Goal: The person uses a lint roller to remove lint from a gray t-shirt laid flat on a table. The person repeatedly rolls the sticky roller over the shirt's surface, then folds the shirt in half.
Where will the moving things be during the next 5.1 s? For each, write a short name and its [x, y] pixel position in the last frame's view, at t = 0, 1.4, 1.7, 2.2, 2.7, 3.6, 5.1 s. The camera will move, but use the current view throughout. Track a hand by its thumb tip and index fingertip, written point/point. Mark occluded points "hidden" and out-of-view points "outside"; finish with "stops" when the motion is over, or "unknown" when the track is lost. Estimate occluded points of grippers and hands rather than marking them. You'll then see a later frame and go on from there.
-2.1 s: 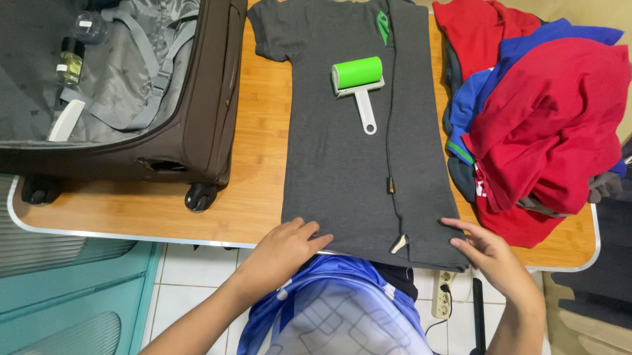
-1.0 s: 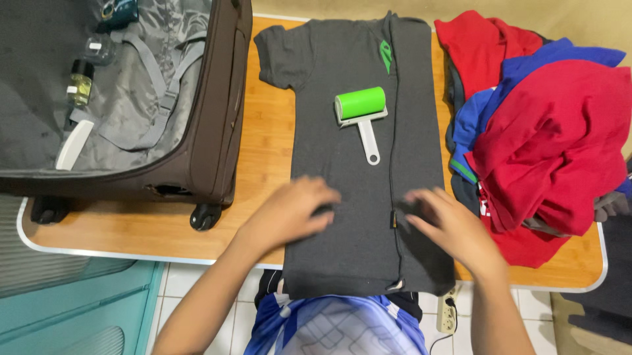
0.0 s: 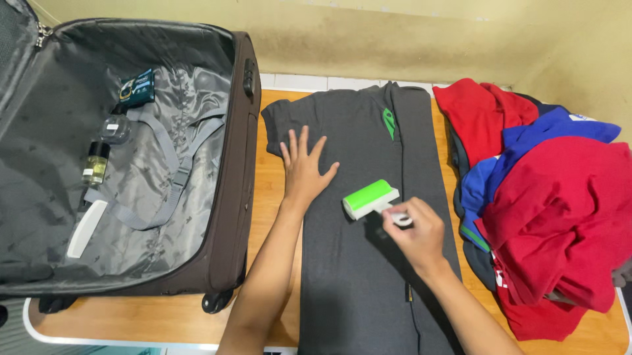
green and white lint roller: [373, 203] [380, 186] [378, 169] [369, 157] [359, 129] [355, 116] [357, 168]
left hand: [336, 166]/[325, 138] [327, 159]/[321, 138] [326, 158]/[321, 136] [332, 148]/[330, 127] [331, 151]/[326, 131] [332, 149]/[326, 131] [293, 143]/[293, 129]
right hand: [385, 212]/[392, 209] [388, 187]/[399, 179] [382, 185]/[386, 179] [376, 177]/[375, 174] [366, 147]/[367, 147] [355, 147]/[357, 133] [366, 190]/[363, 179]

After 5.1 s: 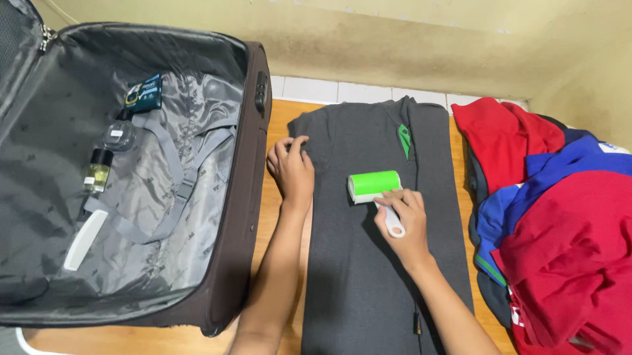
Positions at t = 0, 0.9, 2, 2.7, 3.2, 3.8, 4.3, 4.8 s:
green and white lint roller: [377, 192] [378, 190] [376, 189] [380, 204] [363, 102] [378, 217] [359, 115] [385, 255]
left hand: [304, 156]/[306, 141] [296, 179]/[307, 147] [324, 148]/[329, 133] [339, 161]/[335, 136] [332, 162]/[332, 143] [330, 158]/[331, 141] [331, 157]/[331, 140] [333, 159]/[337, 141]
right hand: [381, 210]/[379, 199] [380, 206]/[378, 196] [379, 205]/[377, 196] [383, 219]/[381, 209] [358, 113]/[364, 111] [383, 237]/[380, 223] [355, 125]/[359, 119] [388, 276]/[385, 260]

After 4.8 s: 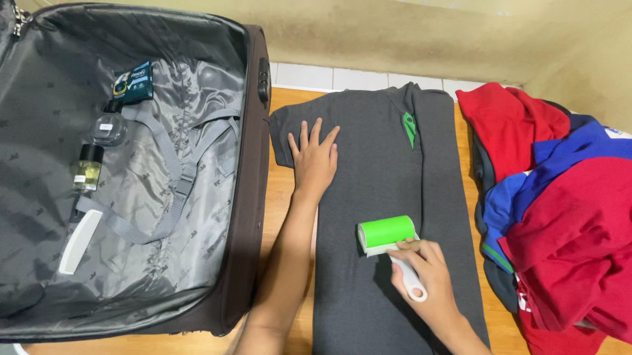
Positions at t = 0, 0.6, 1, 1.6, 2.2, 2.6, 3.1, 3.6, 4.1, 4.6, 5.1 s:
green and white lint roller: [390, 244] [363, 96] [378, 202] [359, 100] [387, 221] [374, 105] [405, 193] [402, 166] [387, 128] [391, 219] [365, 98]
right hand: [394, 265]/[391, 249] [359, 110]/[362, 100] [377, 230]/[377, 213] [356, 106]/[362, 103] [391, 244]/[389, 228] [375, 115]/[380, 109] [412, 217]/[412, 201] [407, 186]/[410, 174] [381, 146]/[385, 134] [394, 244]/[393, 225] [357, 112]/[361, 102]

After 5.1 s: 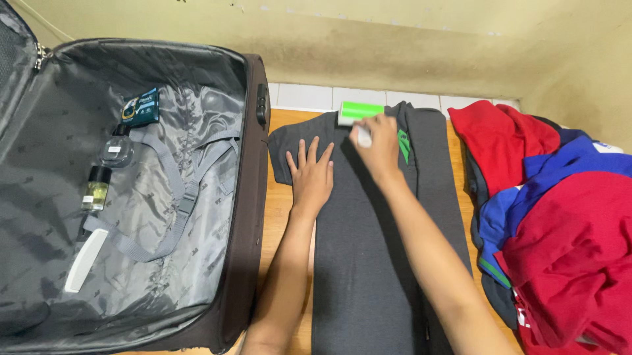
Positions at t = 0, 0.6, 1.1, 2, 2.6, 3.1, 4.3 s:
green and white lint roller: [361, 117] [383, 256] [359, 136] [375, 213] [368, 203] [374, 221] [395, 216]
left hand: [331, 162]/[331, 143] [328, 169]/[333, 155] [326, 196]/[326, 177] stops
right hand: [354, 130]/[358, 121] [384, 283]/[381, 265] [355, 151]/[357, 142] [379, 234]/[379, 219] [370, 229]/[370, 212] [378, 247]/[379, 228] [401, 239]/[402, 224]

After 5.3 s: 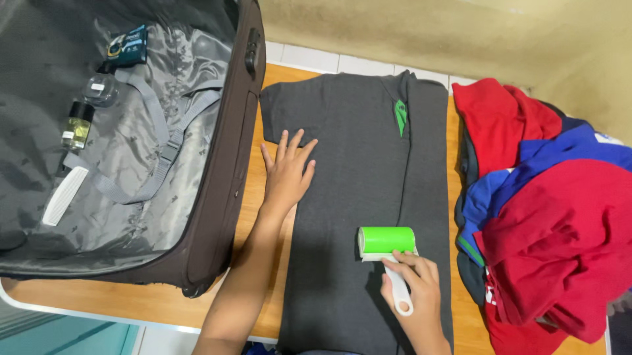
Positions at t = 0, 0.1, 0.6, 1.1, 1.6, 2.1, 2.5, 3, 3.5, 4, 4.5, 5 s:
green and white lint roller: [388, 251] [387, 243] [380, 124] [388, 253] [380, 148] [390, 252] [386, 189] [376, 156] [377, 242] [365, 120] [368, 149] [363, 232]
left hand: [312, 164]/[314, 142] [312, 163]/[313, 142] [312, 163]/[313, 142] [313, 162]/[314, 142] [313, 161]/[314, 140] [313, 162]/[314, 141] [313, 163]/[314, 141] [312, 163]/[314, 141] [313, 163]/[314, 142] [318, 166]/[316, 140] [381, 172]/[372, 156] [369, 260]/[366, 243]
right hand: [384, 278]/[386, 262] [385, 267]/[387, 252] [376, 137]/[378, 128] [386, 280]/[386, 263] [377, 165]/[379, 152] [387, 280]/[389, 262] [384, 214]/[388, 197] [370, 178]/[375, 163] [376, 271]/[377, 252] [360, 140]/[363, 125] [410, 174]/[409, 158] [405, 171]/[411, 147]

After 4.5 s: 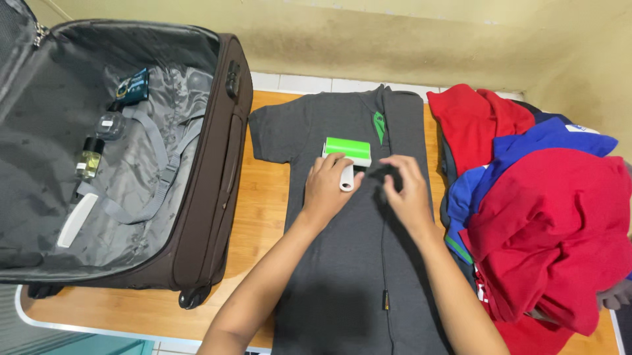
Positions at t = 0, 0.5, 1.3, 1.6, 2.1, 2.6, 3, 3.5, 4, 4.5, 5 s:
green and white lint roller: [347, 157] [343, 235] [361, 150] [354, 254] [362, 168] [366, 172] [361, 248] [370, 153] [376, 218] [368, 235] [361, 150]
left hand: [360, 178]/[351, 164] [350, 261]/[347, 245] [371, 172]/[367, 161] [361, 287]/[360, 268] [372, 190]/[368, 177] [374, 193]/[370, 181] [368, 279]/[367, 259] [381, 170]/[377, 160] [387, 249]/[383, 231] [376, 263]/[371, 245] [370, 169]/[364, 157]
right hand: [388, 177]/[386, 162] [389, 177]/[393, 154] [390, 177]/[403, 151] [390, 177]/[402, 152] [399, 176]/[401, 153] [399, 176]/[400, 154] [398, 176]/[400, 153] [398, 176]/[400, 153] [401, 176]/[402, 153] [420, 170]/[419, 149] [401, 186]/[389, 162]

